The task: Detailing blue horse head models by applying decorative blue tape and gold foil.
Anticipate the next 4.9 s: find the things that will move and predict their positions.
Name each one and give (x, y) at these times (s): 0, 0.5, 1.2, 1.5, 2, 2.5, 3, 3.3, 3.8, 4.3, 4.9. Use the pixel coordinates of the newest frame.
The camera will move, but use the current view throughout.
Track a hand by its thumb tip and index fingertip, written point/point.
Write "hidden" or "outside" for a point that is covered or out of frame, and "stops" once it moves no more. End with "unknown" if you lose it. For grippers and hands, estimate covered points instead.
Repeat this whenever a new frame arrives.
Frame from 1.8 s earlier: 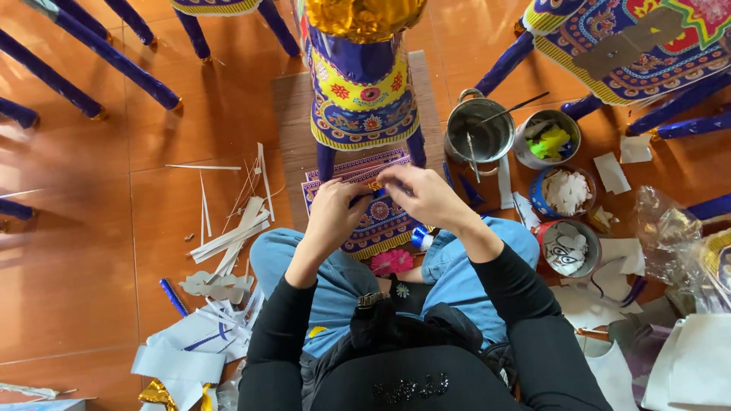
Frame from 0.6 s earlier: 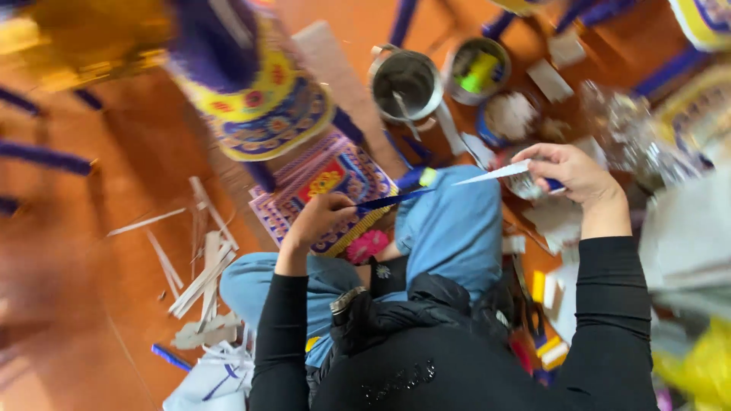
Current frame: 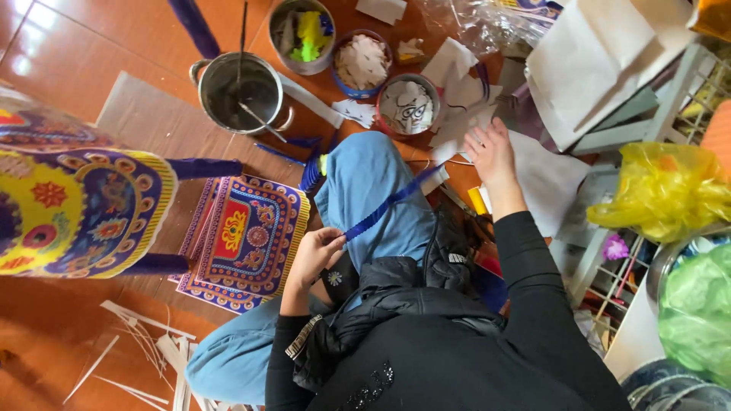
short blue foil strip: (363, 225) (338, 233) (344, 232) (343, 230) (343, 234) (277, 254) (213, 295) (208, 292) (162, 319) (180, 302) (153, 295)
long blue foil strip: (409, 188) (408, 194) (411, 197) (418, 204) (419, 188) hidden hidden hidden hidden hidden hidden
thin glue brush: (263, 123) (263, 123) (263, 123) (263, 123) (263, 123) (263, 123) (249, 109) (258, 142) (233, 156) (229, 268) (220, 280)
left hand: (347, 237)/(346, 235) (345, 235)/(344, 236) (349, 235)/(348, 235) (348, 231)/(347, 230) (345, 239)/(345, 232) (268, 253)/(261, 243) (228, 286)/(218, 290) (195, 296)/(201, 287) (160, 311)/(151, 301) (179, 302)/(151, 291) (157, 310)/(149, 293)
right hand: (486, 123)/(490, 117) (341, 231)/(344, 229) (350, 230)/(355, 231) (350, 228)/(354, 229) (349, 226)/(348, 224) (402, 159)/(411, 153) (269, 127)/(259, 112) (283, 163)/(273, 146) (266, 162)/(259, 167) (269, 259)/(253, 260) (264, 267)/(248, 267)

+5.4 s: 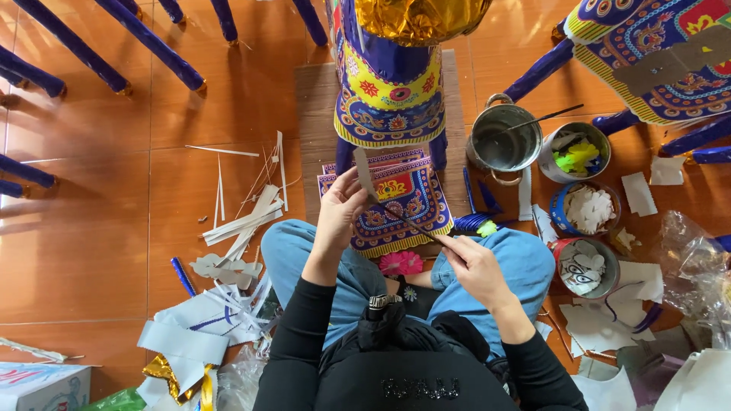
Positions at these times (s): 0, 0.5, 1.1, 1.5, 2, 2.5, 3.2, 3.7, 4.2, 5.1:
short blue foil strip: (364, 172) (359, 176) (390, 168) (398, 176) (415, 129) outside outside outside outside outside
thin glue brush: (411, 224) (421, 229) (531, 180) stops
left hand: (368, 189)/(359, 165) (362, 182)/(353, 161) (385, 176)/(389, 167) (391, 196)/(377, 145) (352, 137)/(352, 125) outside outside outside outside outside
right hand: (444, 248)/(434, 236) (452, 252)/(442, 241) (460, 182)/(453, 169) (409, 190)/(411, 190) (490, 125)/(479, 125) outside outside outside outside outside

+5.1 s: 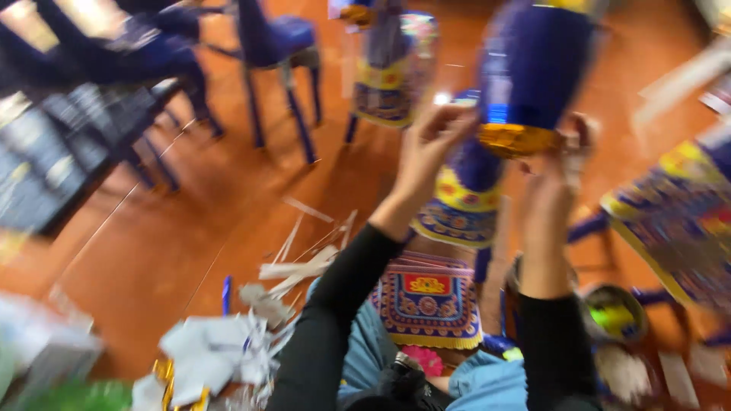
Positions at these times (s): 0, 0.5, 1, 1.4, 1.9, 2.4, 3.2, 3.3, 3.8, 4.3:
left hand: (472, 120)/(469, 113) (464, 146)/(477, 111) (463, 144)/(483, 118) (388, 157)/(398, 139) (470, 199)/(487, 168) (469, 166)/(500, 150) (473, 162)/(494, 151) (474, 163)/(495, 149) (477, 162)/(496, 144) (477, 170)/(489, 144)
right hand: (551, 143)/(579, 121) (560, 165)/(580, 128) (565, 165)/(574, 131) (558, 188)/(555, 170) (514, 195)/(509, 168) (508, 196)/(519, 154) (513, 178)/(527, 147) (509, 178)/(523, 143) (511, 221)/(528, 173) (503, 172)/(505, 143)

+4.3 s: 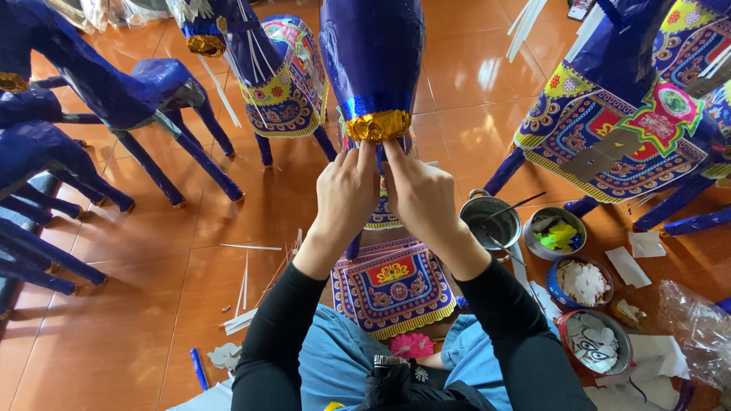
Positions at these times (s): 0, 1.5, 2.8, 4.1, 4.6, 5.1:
white paper fringe tassel: (300, 256) (300, 256) (300, 256) (300, 256) (297, 238) (302, 236)
left hand: (372, 163)/(372, 136) (354, 170)/(345, 134) (181, 363)/(162, 356) (297, 245)/(285, 243) (298, 236)/(297, 235) (298, 241)/(299, 240)
right hand: (390, 160)/(379, 133) (416, 153)/(411, 124) (381, 319)/(367, 301) (384, 320)/(379, 305) (389, 312)/(384, 297) (412, 333)/(413, 317)

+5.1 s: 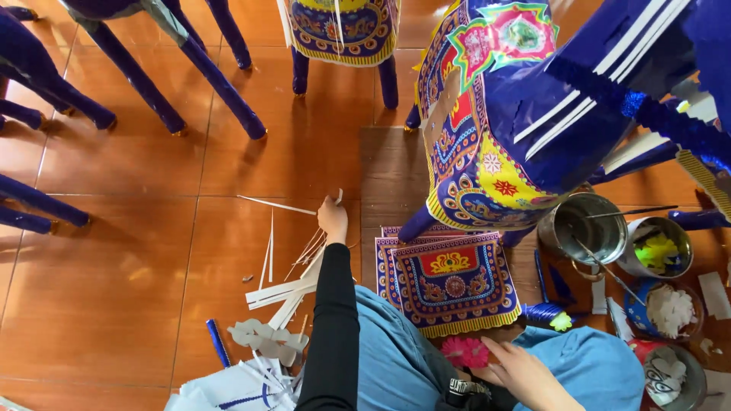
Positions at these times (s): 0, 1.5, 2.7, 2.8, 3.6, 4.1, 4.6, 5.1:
white paper fringe tassel: (339, 199) (445, 332) (533, 355) (527, 359) (533, 379) (725, 386) outside outside
white paper fringe tassel: (339, 199) (566, 228) (625, 353) (662, 340) (611, 388) outside outside outside
left hand: (336, 205)/(336, 204) (458, 310)/(454, 295) (572, 340)/(567, 314) (574, 348)/(568, 319) (570, 378)/(569, 342) (729, 362)/outside outside outside
right hand: (484, 359)/(481, 334) (576, 230)/(565, 227) (627, 324)/(623, 321) (621, 341)/(620, 343) (621, 366)/(610, 362) outside outside outside

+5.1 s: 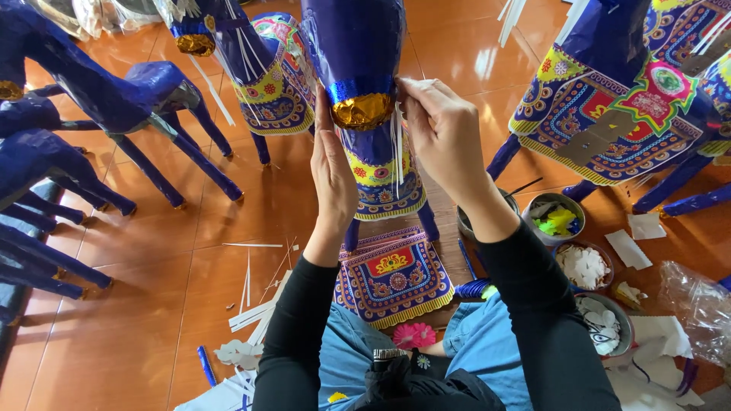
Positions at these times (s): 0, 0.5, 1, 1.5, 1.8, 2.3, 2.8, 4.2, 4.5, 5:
white paper fringe tassel: (338, 139) (338, 144) (331, 139) (345, 157) (347, 165) (342, 156) (346, 156) (337, 147) (344, 164) (334, 148)
left hand: (323, 130)/(319, 87) (319, 123)/(320, 88) (297, 132)/(309, 95) (316, 134)/(324, 92) (308, 126)/(324, 95) (322, 128)/(321, 96) (325, 131)/(323, 98) (323, 132)/(322, 99) (305, 134)/(320, 104) (368, 175)/(334, 144)
right hand: (410, 96)/(396, 80) (395, 89)/(393, 83) (411, 101)/(400, 86) (409, 99)/(393, 85) (411, 98)/(397, 85) (413, 103)/(398, 86) (412, 100)/(397, 86) (407, 102)/(394, 87) (408, 103)/(395, 88) (430, 143)/(403, 125)

